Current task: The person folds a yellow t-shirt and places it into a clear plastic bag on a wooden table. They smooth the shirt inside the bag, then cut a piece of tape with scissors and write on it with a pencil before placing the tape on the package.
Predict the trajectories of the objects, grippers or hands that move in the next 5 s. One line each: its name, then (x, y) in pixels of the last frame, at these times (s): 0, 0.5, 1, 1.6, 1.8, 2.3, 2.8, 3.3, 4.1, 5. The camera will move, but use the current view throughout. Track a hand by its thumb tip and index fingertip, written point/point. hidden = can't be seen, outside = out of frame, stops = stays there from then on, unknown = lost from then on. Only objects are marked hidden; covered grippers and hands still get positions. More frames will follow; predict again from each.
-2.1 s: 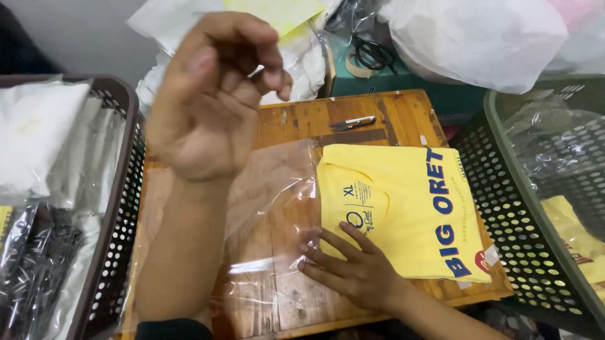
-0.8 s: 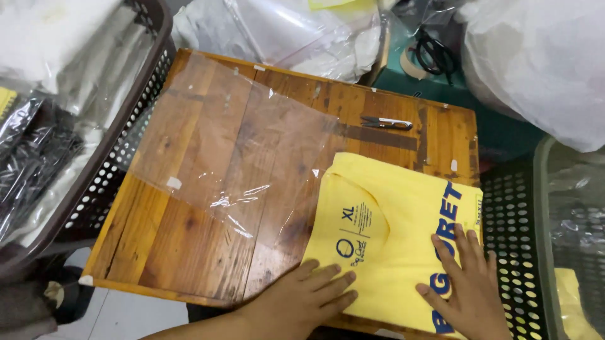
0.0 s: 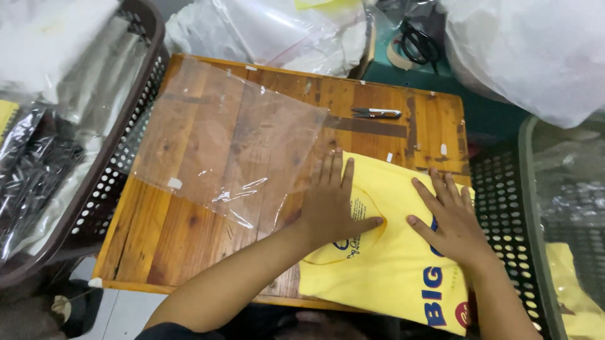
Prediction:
yellow printed t-shirt: (388, 241) (390, 239) (396, 238) (371, 231) (370, 224) (372, 221) (404, 242) (357, 217) (352, 206) (328, 186)
clear plastic bag: (230, 142) (230, 142) (230, 142) (230, 142) (230, 142) (231, 122) (232, 138) (238, 147) (235, 125) (209, 127)
left hand: (383, 222)/(349, 161) (346, 153)/(343, 147) (392, 318)/(414, 297) (417, 287)/(411, 298) (435, 298)/(427, 271) (318, 163)/(323, 140) (282, 207)/(292, 203) (287, 184)/(298, 187) (295, 212)/(309, 191) (369, 231)/(374, 205)
right hand: (407, 217)/(412, 182) (460, 194)/(458, 186) (405, 196)/(412, 173) (417, 298)/(387, 222) (420, 328)/(392, 227) (427, 251)/(402, 229) (476, 284)/(449, 259) (421, 251)/(402, 232) (400, 252)/(391, 230) (376, 229)/(392, 207)

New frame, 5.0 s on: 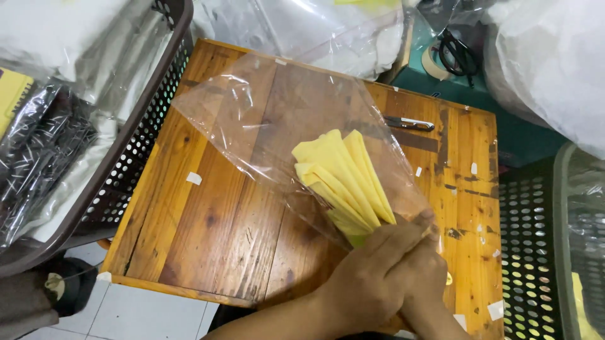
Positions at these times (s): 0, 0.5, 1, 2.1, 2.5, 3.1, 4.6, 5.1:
yellow printed t-shirt: (357, 196) (326, 187) (333, 199) (352, 185) (349, 197) (351, 196) (313, 215) (313, 201)
clear plastic bag: (307, 151) (306, 150) (299, 159) (344, 180) (346, 192) (349, 192) (301, 213) (302, 204)
left hand: (425, 263)/(433, 234) (402, 268)/(425, 253) (324, 240)/(330, 210) (291, 239)/(343, 235) (338, 262)/(343, 237) (334, 253)/(347, 246) (286, 312)/(299, 277) (377, 269)/(372, 278)
right hand: (400, 245)/(418, 223) (373, 229)/(367, 212) (367, 242)/(357, 235) (315, 225)/(326, 225) (330, 192)/(339, 162) (326, 149)/(348, 119) (326, 220)/(325, 175) (318, 218)/(309, 168)

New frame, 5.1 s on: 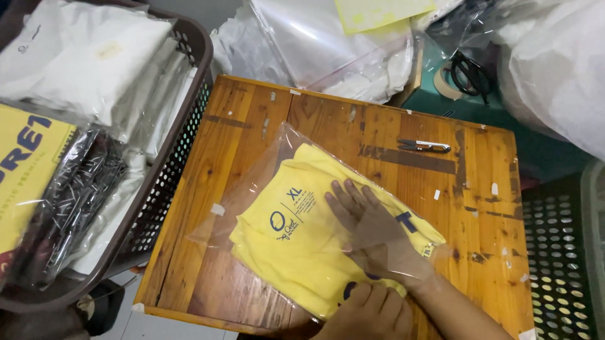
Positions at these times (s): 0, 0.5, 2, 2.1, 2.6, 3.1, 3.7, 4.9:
yellow printed t-shirt: (333, 231) (332, 235) (325, 243) (325, 244) (308, 251) (309, 253) (309, 258) (284, 201)
clear plastic bag: (321, 231) (330, 237) (316, 242) (316, 243) (303, 249) (298, 253) (303, 256) (281, 202)
left hand: (399, 301)/(394, 310) (430, 324)/(419, 335) (244, 293)/(185, 269) (229, 294)/(179, 269) (215, 284)/(175, 265) (172, 284)/(150, 266) (179, 277)/(176, 263) (272, 296)/(267, 300)
right hand: (337, 247)/(327, 198) (287, 215)/(292, 167) (310, 302)/(282, 261) (301, 298)/(272, 262) (254, 312)/(222, 291) (258, 319)/(219, 294) (330, 303)/(300, 269) (290, 279)/(262, 250)

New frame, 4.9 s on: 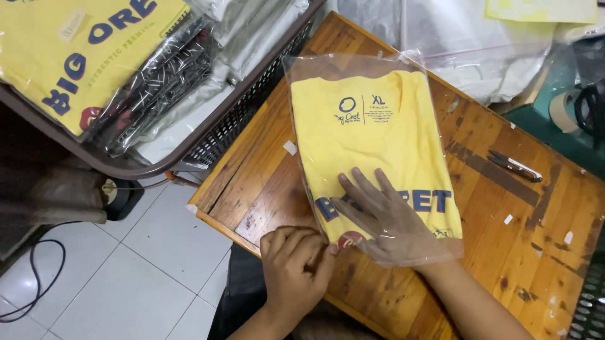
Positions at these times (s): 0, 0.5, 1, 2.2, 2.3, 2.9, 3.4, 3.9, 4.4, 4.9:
yellow printed t-shirt: (373, 159) (375, 159) (374, 165) (369, 160) (370, 160) (359, 148) (358, 140) (350, 139) (354, 147) (355, 148)
clear plastic bag: (372, 159) (374, 159) (372, 162) (367, 157) (368, 157) (359, 150) (359, 148) (355, 156) (359, 160) (358, 164)
left hand: (333, 244)/(326, 246) (326, 240)/(319, 237) (323, 274)/(316, 266) (382, 305)/(352, 250) (382, 305)/(350, 255) (383, 303)/(352, 242) (383, 303)/(354, 240) (381, 303)/(355, 244) (386, 295)/(370, 245) (378, 304)/(359, 253)
right hand: (350, 236)/(333, 198) (342, 241)/(341, 198) (348, 246)/(331, 200) (358, 212)/(346, 176) (348, 214)/(342, 175) (328, 194)/(326, 157) (325, 187)/(325, 147) (371, 224)/(400, 175) (408, 250)/(403, 199) (366, 245)/(370, 203)

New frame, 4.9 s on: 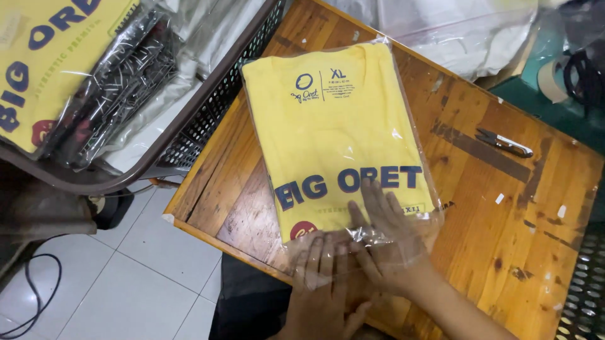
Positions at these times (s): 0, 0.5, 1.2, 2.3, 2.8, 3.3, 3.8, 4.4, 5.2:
yellow printed t-shirt: (336, 140) (336, 141) (337, 142) (338, 144) (344, 149) (344, 146) (340, 141) (335, 137) (338, 144)
left hand: (371, 300)/(348, 250) (364, 303)/(331, 248) (364, 283)/(314, 237) (326, 333)/(346, 336) (360, 273)/(364, 256) (378, 294)/(380, 275) (393, 317)/(373, 252) (395, 316)/(370, 248) (393, 315)/(371, 254)
right hand: (355, 240)/(355, 196) (357, 245)/(369, 189) (365, 245)/(404, 198) (333, 267)/(332, 216) (383, 238)/(388, 195) (314, 192)/(311, 154) (310, 189)/(308, 150) (304, 182)/(301, 144) (358, 221)/(386, 171)

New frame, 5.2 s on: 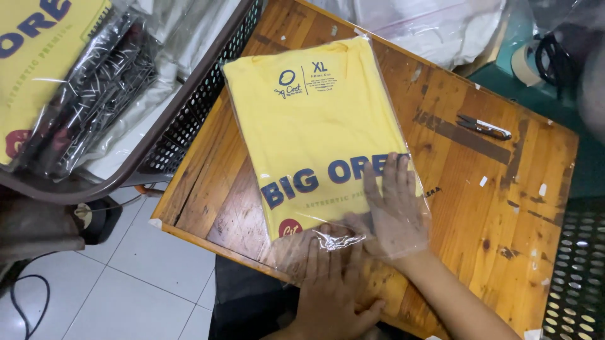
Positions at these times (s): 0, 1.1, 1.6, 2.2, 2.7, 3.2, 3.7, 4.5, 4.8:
yellow printed t-shirt: (320, 137) (322, 172) (328, 175) (322, 175) (326, 175) (325, 175) (331, 178) (356, 205) (316, 191)
clear plastic bag: (323, 151) (322, 184) (329, 186) (323, 186) (328, 188) (327, 185) (332, 188) (360, 217) (321, 207)
left hand: (384, 302)/(358, 243) (300, 230)/(268, 162) (329, 151)/(308, 97) (328, 152)/(306, 101) (307, 133)/(262, 87) (318, 228)/(295, 175) (271, 220)/(231, 186) (292, 193)/(308, 185) (277, 186)/(298, 167)
right hand: (345, 212)/(368, 161) (366, 203)/(385, 156) (328, 126)/(330, 86) (326, 127)/(328, 89) (346, 117)/(366, 82) (355, 208)/(358, 166) (417, 189)/(408, 166) (353, 301)/(346, 263) (354, 283)/(374, 250)

